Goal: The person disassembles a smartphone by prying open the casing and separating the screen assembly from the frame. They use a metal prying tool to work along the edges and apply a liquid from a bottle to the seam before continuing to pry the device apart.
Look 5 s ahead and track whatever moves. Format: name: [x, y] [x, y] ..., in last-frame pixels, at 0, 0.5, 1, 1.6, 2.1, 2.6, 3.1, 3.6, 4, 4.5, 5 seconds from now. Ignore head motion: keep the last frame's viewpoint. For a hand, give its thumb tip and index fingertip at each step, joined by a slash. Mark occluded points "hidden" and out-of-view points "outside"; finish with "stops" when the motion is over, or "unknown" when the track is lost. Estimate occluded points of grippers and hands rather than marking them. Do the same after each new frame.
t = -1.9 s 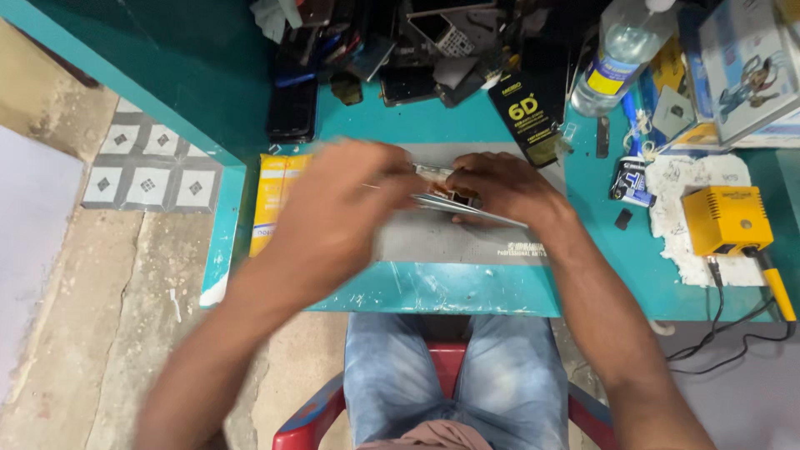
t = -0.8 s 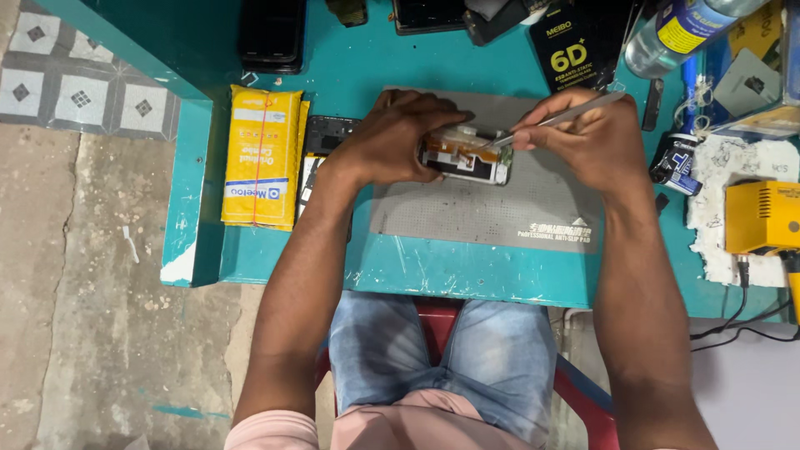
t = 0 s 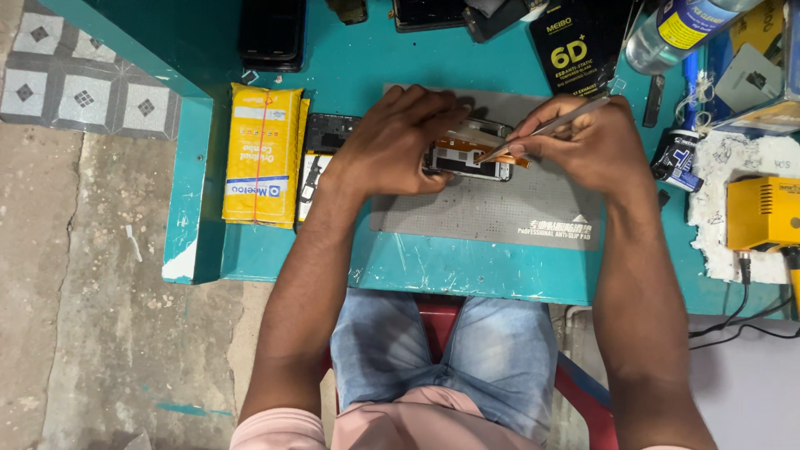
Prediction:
smartphone frame with circuit board: [460, 153] [461, 153] [460, 154] [465, 133] [469, 115] [452, 107] [457, 111] [458, 114] [456, 114] [465, 109] [464, 108]
metal tweezers prying tool: [545, 129] [556, 139] [557, 141] [586, 120] [601, 112] [614, 118] [610, 119] [600, 113] [601, 114] [596, 115] [607, 106]
left hand: [442, 181]/[462, 112] [444, 185]/[452, 125] [430, 189]/[453, 123] [443, 171]/[467, 102] [467, 160]/[445, 39] [469, 149]/[456, 64] [469, 125]/[458, 78] [471, 120]/[463, 81] [473, 120]/[460, 83] [473, 117]/[461, 87] [467, 114]/[457, 80]
right hand: [515, 143]/[521, 135] [497, 162]/[500, 146] [496, 160]/[500, 148] [510, 138]/[519, 125] [531, 123]/[538, 112] [517, 128]/[523, 112] [506, 133]/[514, 121] [505, 129]/[509, 121] [503, 130]/[506, 120] [500, 131]/[508, 117] [577, 76]/[568, 90]

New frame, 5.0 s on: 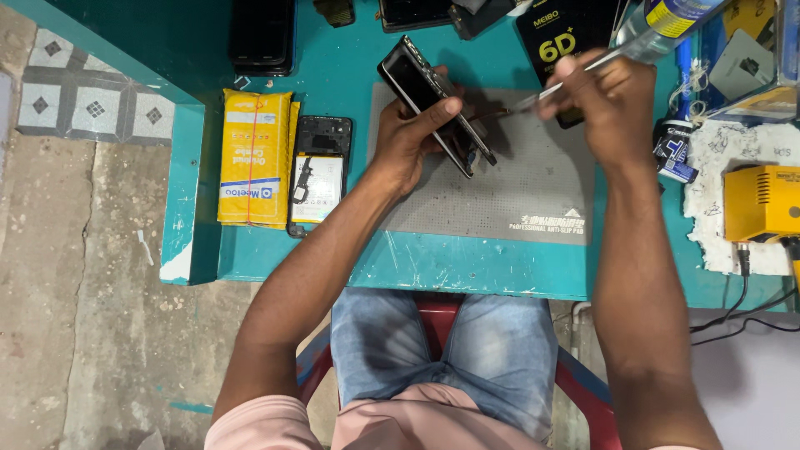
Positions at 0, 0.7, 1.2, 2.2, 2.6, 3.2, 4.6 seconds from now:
smartphone frame with circuit board: [451, 101] [453, 100] [460, 85] [481, 74] [493, 70] [498, 68] [534, 67]
phone screen assembly with orange flex cable: [424, 108] [427, 108] [427, 103] [435, 93] [436, 84] stops
metal tweezers prying tool: [562, 85] [516, 137] stops
left hand: [453, 106]/[445, 74] [458, 101]/[449, 89] [457, 98]/[455, 104] [444, 119]/[443, 84] [438, 108]/[442, 74] [433, 86]/[448, 73] [422, 87]/[435, 68]
right hand: [560, 63]/[554, 78] [489, 140]/[496, 86] [483, 141]/[475, 103] [511, 132]/[492, 80] [524, 131]/[506, 75] [530, 130]/[510, 72] [567, 131]/[522, 65]

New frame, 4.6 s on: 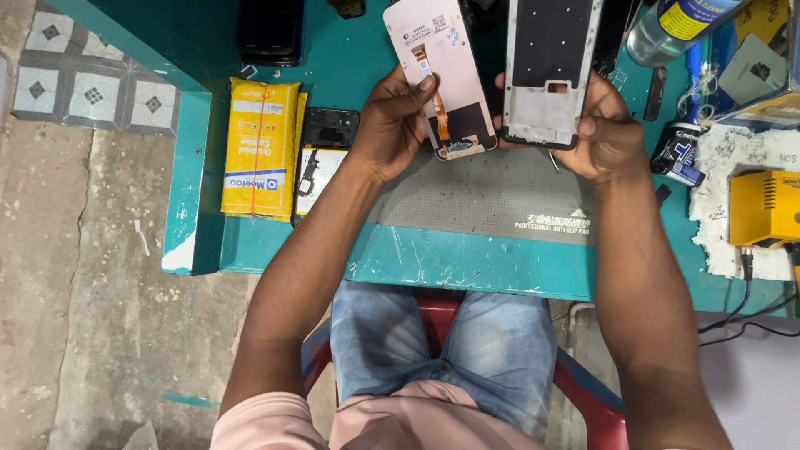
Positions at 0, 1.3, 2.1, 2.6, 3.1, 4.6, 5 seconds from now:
smartphone frame with circuit board: [548, 65] [518, 70] [520, 69] [514, 70] [486, 87] [468, 107] [474, 93]
phone screen assembly with orange flex cable: [441, 77] [393, 91] [412, 108] [393, 98] [328, 143] [334, 154] [325, 175]
left hand: [430, 81]/[444, 62] [377, 49]/[459, 49] [367, 68]/[498, 94] [380, 65]/[453, 71] [363, 137]/[285, 98] [381, 153]/[311, 97] [463, 106]/[423, 83]
right hand: [579, 131]/[534, 63] [562, 123]/[517, 62] [564, 122]/[524, 69] [555, 133]/[517, 69] [530, 140]/[496, 86] [497, 174]/[501, 97] [497, 157]/[506, 88]

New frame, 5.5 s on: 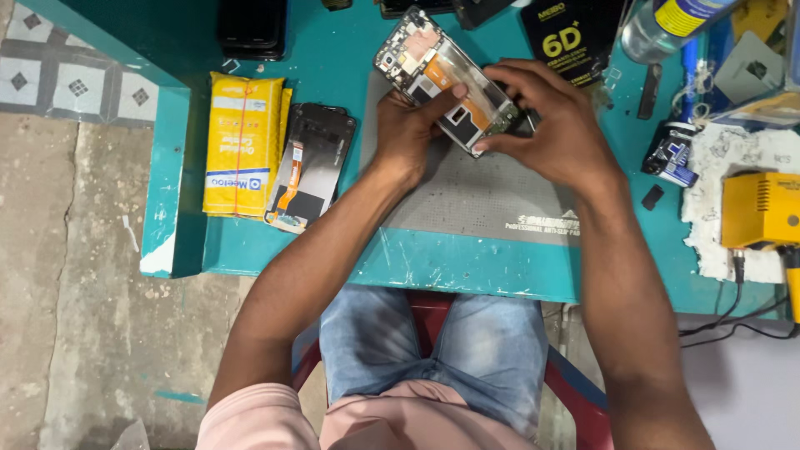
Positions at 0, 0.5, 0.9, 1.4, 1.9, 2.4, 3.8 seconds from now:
smartphone frame with circuit board: [446, 82] [448, 88] [448, 89] [456, 99] [461, 115] [476, 134] [470, 130]
left hand: [461, 92]/[457, 82] [468, 97]/[466, 91] [467, 96]/[466, 92] [472, 105]/[473, 108] [467, 98]/[471, 94] [480, 112]/[485, 107] [469, 100]/[477, 95]
right hand: [480, 152]/[491, 73] [486, 107]/[493, 76] [485, 108]/[492, 71] [483, 117]/[494, 76] [483, 130]/[504, 98] [501, 96]/[506, 91] [495, 102]/[491, 100]

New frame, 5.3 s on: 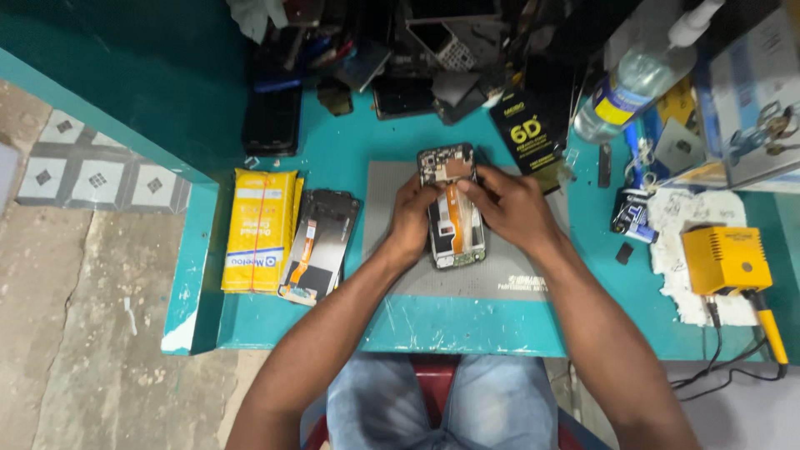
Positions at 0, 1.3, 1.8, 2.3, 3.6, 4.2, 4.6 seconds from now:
smartphone frame with circuit board: [452, 206] [448, 203] [446, 201] [454, 209] [452, 198] [443, 222] [443, 225]
metal tweezers prying tool: hidden [510, 194] [576, 192] [559, 173] [476, 219] [468, 217] [481, 203]
left hand: [436, 191]/[451, 177] [437, 185]/[446, 176] [435, 184]/[445, 173] [440, 189]/[446, 178] [425, 172]/[417, 152] [420, 185]/[418, 163] [423, 188]/[422, 167]
right hand: [463, 185]/[468, 166] [509, 206]/[531, 202] [586, 213]/[593, 207] [552, 206]/[558, 191] [473, 225]/[491, 227] [465, 233]/[482, 245] [472, 217]/[481, 231]

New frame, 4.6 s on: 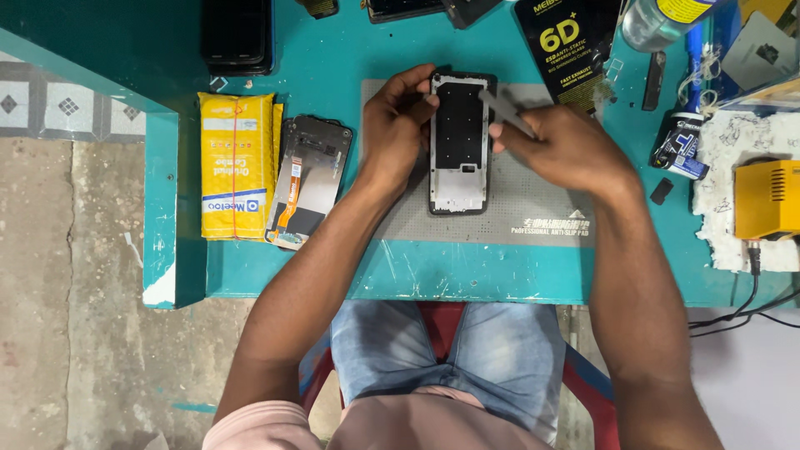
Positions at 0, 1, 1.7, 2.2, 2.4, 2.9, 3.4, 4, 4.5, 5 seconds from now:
smartphone frame with circuit board: [459, 144] [472, 140] [474, 144] [475, 143] [476, 143] [476, 144] [477, 146] [477, 145] [456, 166] [450, 171]
metal tweezers prying tool: [508, 115] [543, 99] [540, 98] [541, 102] [540, 103] [537, 105] [537, 105] [558, 98] [526, 119] [514, 126]
left hand: [435, 98]/[433, 69] [447, 112]/[444, 69] [453, 117]/[449, 74] [452, 116]/[448, 75] [452, 116]/[448, 74] [454, 119]/[449, 77] [458, 122]/[453, 78] [451, 100]/[449, 69] [455, 130]/[469, 95] [459, 133]/[476, 97]
right hand: [495, 134]/[505, 150] [507, 112]/[514, 123] [506, 111]/[510, 125] [516, 118]/[509, 117] [515, 120]/[510, 119] [506, 129]/[507, 122] [506, 128]/[506, 124] [516, 124]/[521, 118] [481, 144]/[488, 136] [471, 148]/[477, 140]

